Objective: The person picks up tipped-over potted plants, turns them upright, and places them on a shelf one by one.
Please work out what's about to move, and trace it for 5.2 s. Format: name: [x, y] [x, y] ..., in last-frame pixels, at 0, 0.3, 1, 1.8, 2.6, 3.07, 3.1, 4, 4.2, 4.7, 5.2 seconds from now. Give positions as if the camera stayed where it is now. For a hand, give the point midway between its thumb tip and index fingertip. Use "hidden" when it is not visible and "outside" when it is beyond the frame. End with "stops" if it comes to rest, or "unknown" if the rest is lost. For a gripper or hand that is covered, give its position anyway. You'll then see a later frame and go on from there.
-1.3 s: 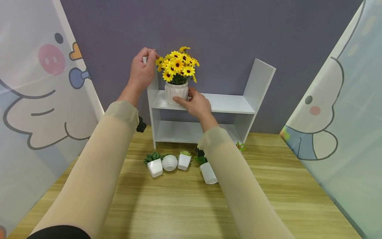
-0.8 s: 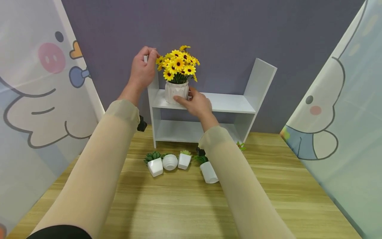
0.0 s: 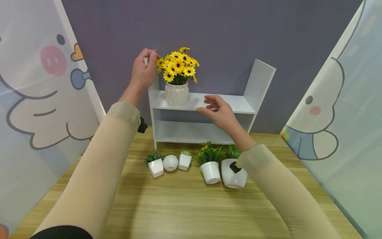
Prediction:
pink flowers in round white pot: [232, 169] [232, 169] [232, 169] [232, 169] [235, 167] [239, 166] [239, 166] [242, 164] stops
right hand: [201, 102] [217, 121] [246, 156] [248, 175] [242, 173] [245, 172] stops

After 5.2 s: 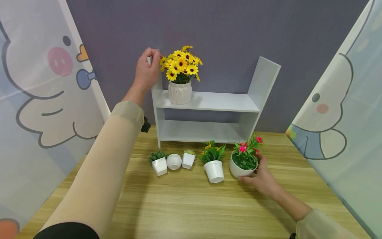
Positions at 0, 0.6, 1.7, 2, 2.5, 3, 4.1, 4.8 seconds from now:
pink flowers in round white pot: [244, 161] [244, 162] [242, 146] [239, 135] [230, 113] [225, 93] [214, 88] [214, 87]
right hand: [250, 168] [247, 167] [244, 153] [241, 142] [232, 119] [225, 98] [216, 93] [216, 93]

